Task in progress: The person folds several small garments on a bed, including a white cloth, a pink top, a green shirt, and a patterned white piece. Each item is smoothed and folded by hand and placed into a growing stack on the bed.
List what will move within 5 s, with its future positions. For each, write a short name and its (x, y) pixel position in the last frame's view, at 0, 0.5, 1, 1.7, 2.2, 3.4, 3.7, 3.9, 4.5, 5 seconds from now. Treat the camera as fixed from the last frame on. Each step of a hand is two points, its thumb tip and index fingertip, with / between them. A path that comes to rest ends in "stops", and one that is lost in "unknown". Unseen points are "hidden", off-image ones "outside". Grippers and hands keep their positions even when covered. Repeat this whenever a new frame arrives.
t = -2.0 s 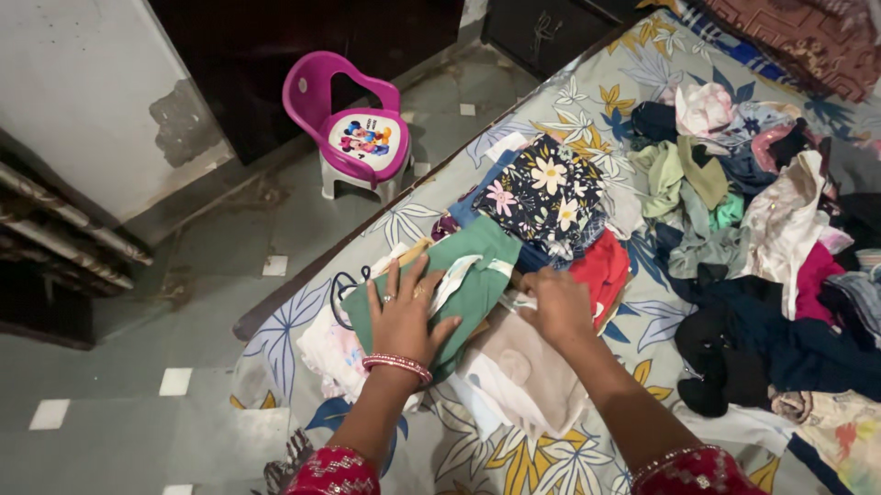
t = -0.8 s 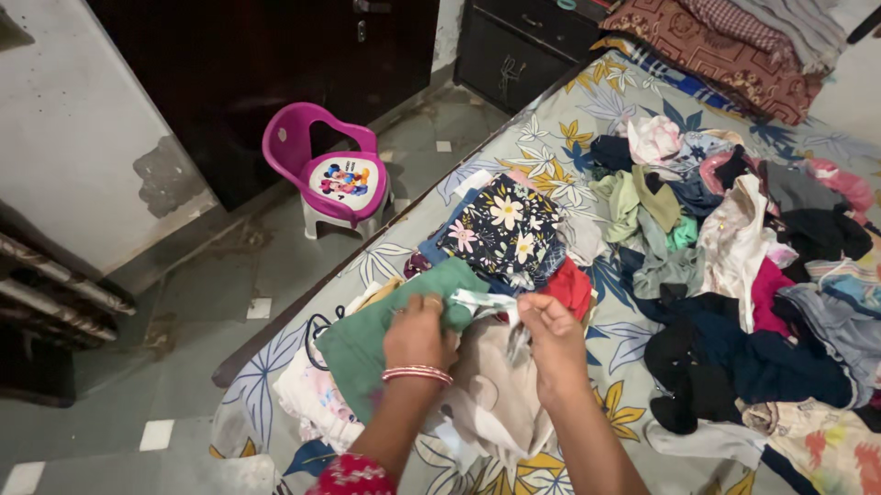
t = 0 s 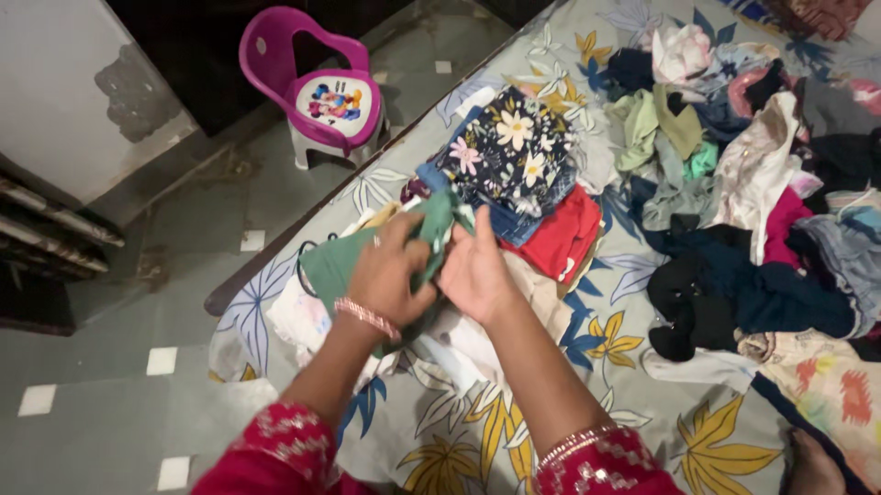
green shirt: (379, 268) (383, 257) (388, 258) (460, 259) stops
white and pink patterned garment: (757, 172) (757, 172) (757, 172) (757, 172) (757, 172) (678, 187) (684, 192) (694, 176) (684, 187) (696, 199)
pink top: (746, 94) (746, 94) (746, 94) (746, 94) (746, 94) (746, 94) (746, 94) (755, 83) (803, 135) (839, 191)
left hand: (427, 286)/(413, 268) (444, 314)/(429, 261) (435, 333)/(422, 260) (762, 258)/(758, 190) (752, 208)/(738, 173) (683, 199)/(680, 178) (662, 198)/(663, 175) (672, 171)/(667, 158) (679, 169)/(677, 163) (671, 181)/(672, 177)
right hand: (474, 215)/(428, 217) (436, 247)/(452, 219) (448, 257)/(453, 225) (692, 241)/(678, 230) (732, 238)/(732, 228) (734, 207)/(744, 221) (757, 120)/(763, 117) (729, 114)/(739, 92) (741, 159)/(752, 151) (800, 184)/(795, 186)

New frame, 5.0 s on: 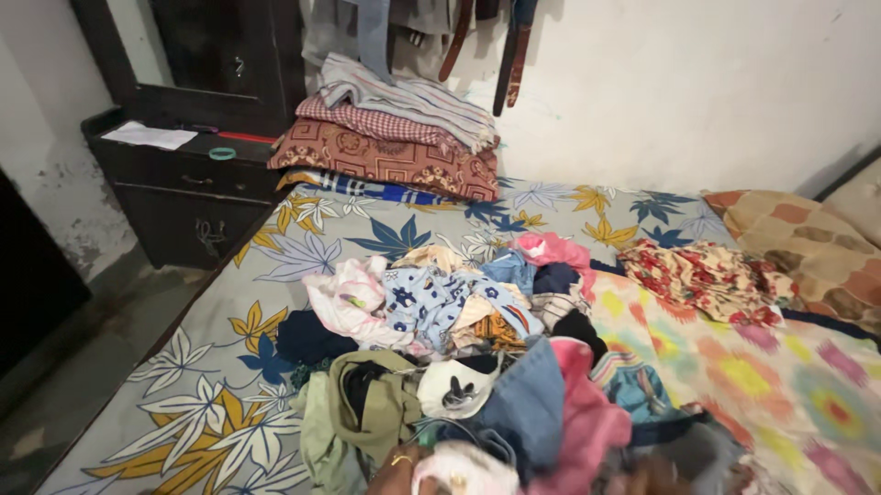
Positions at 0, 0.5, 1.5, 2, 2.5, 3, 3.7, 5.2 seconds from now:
white and pink patterned garment: (465, 472) (521, 449) outside hidden hidden hidden hidden hidden
pink top: (585, 419) (645, 490) hidden hidden hidden hidden hidden hidden
left hand: (426, 464)/(428, 451) (442, 400)/(425, 375) outside unknown
right hand: (545, 432)/(544, 427) (668, 424)/(643, 421) outside unknown

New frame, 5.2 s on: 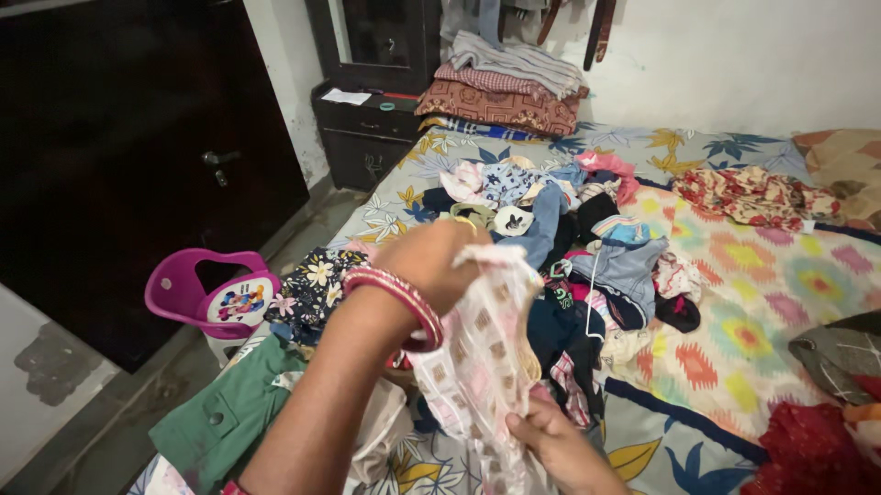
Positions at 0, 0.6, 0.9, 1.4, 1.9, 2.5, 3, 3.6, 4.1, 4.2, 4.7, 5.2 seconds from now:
white and pink patterned garment: (485, 364) (484, 360) (531, 329) (503, 375) (499, 463) (522, 407) outside outside outside outside outside outside
left hand: (480, 267)/(487, 253) (495, 249)/(516, 230) (514, 278)/(531, 276) (531, 294)/(544, 281) (479, 428)/(487, 428) (453, 418)/(451, 423) outside outside outside outside outside outside
right hand: (511, 422)/(492, 407) (493, 422)/(493, 390) (533, 374)/(553, 353) (508, 423)/(521, 383) (552, 394)/(562, 361) (614, 429)/(587, 385) outside/(599, 470) outside outside outside outside outside

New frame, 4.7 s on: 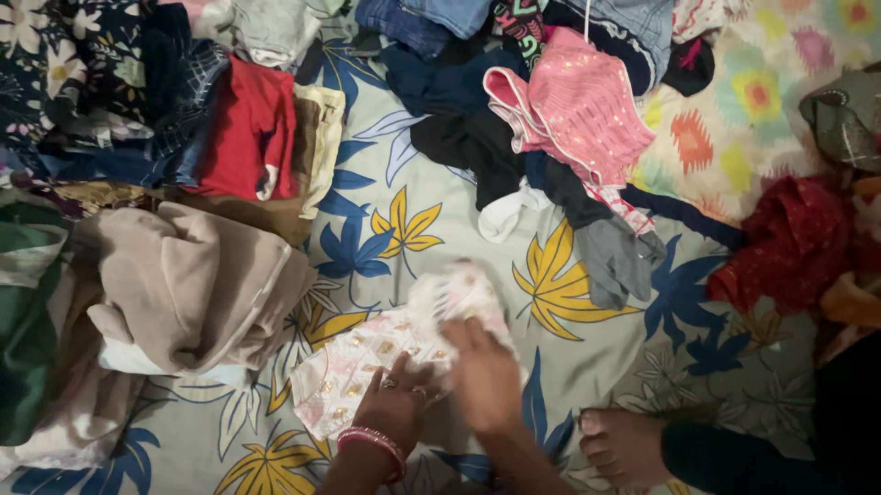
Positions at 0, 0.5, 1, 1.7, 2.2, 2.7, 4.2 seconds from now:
white and pink patterned garment: (399, 351) (404, 359) (409, 357) (460, 327) (445, 311) (406, 224) hidden
pink top: (578, 110) (578, 110) (578, 110) (578, 110) (578, 110) (578, 110) (475, 178)
left hand: (420, 407)/(437, 390) (325, 406)/(283, 392) (351, 368)/(312, 360) (490, 368)/(491, 334) (451, 360)/(453, 320) (420, 273)/(423, 244) (441, 51)/(415, 13)
right hand: (460, 369)/(448, 332) (454, 370)/(440, 342) (429, 374)/(426, 316) (475, 343)/(508, 303) (468, 301)/(464, 285) (429, 235)/(437, 218) (532, 229)/(510, 209)

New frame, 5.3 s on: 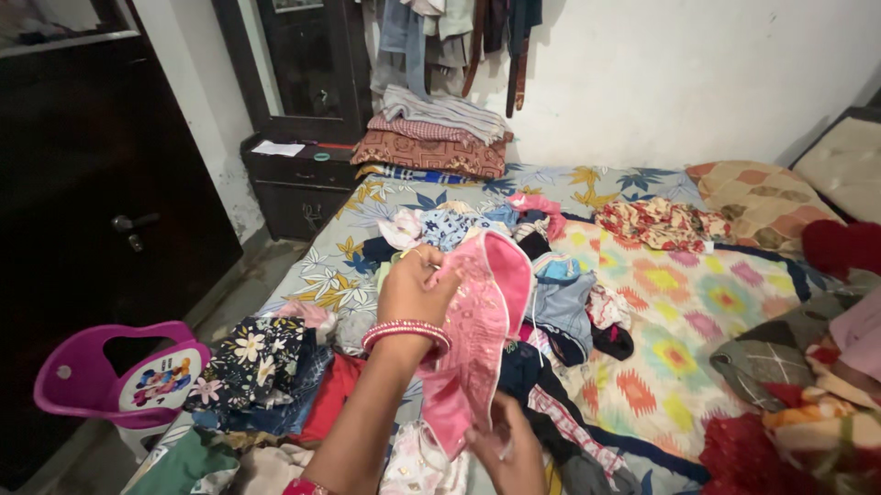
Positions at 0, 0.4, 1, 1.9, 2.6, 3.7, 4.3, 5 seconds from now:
pink top: (475, 330) (478, 401) (518, 407) (467, 394) (469, 410) (460, 434) (446, 434) (474, 391)
left hand: (456, 275)/(443, 271) (384, 326)/(370, 307) (498, 398)/(460, 381) (414, 345)/(419, 344) (459, 329)/(453, 320) (444, 361)/(448, 334) (432, 362)/(439, 360) (444, 469)/(448, 459)
right hand: (482, 429)/(491, 411) (511, 349)/(512, 350) (518, 360)/(502, 341) (526, 358)/(521, 351) (474, 368)/(462, 368) (446, 402)/(435, 394) (444, 382)/(442, 361) (514, 320)/(519, 323)

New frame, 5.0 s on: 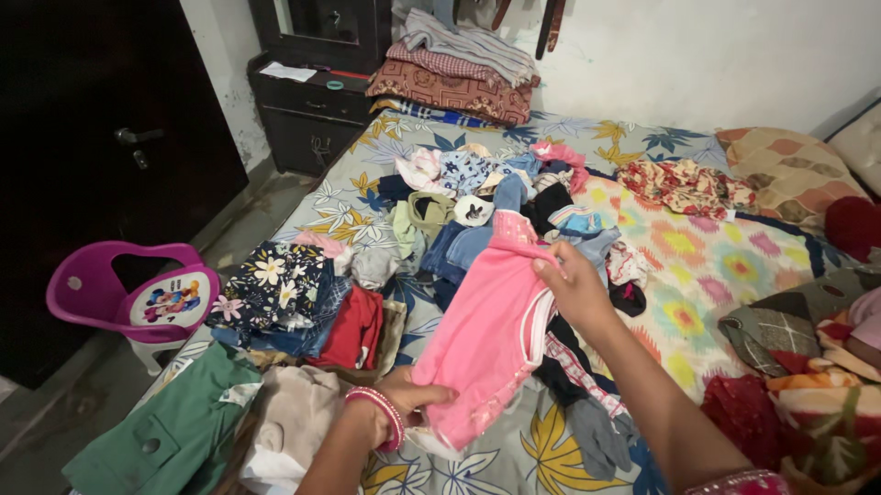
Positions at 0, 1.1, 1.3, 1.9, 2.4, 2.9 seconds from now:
white and pink patterned garment: (429, 440) (429, 440) (429, 440) (431, 413) (407, 386) (428, 416)
pink top: (482, 330) (464, 321) (479, 348) (516, 427) (449, 423) (474, 409)
left hand: (452, 397)/(453, 388) (482, 357)/(416, 304) (478, 381)/(444, 325) (461, 430)/(416, 390) (409, 395)/(399, 407) (465, 438)/(433, 405)
right hand: (535, 264)/(539, 268) (454, 338)/(466, 336) (481, 356)/(485, 340) (528, 439)/(527, 427) (466, 424)/(464, 411) (460, 430)/(453, 426)

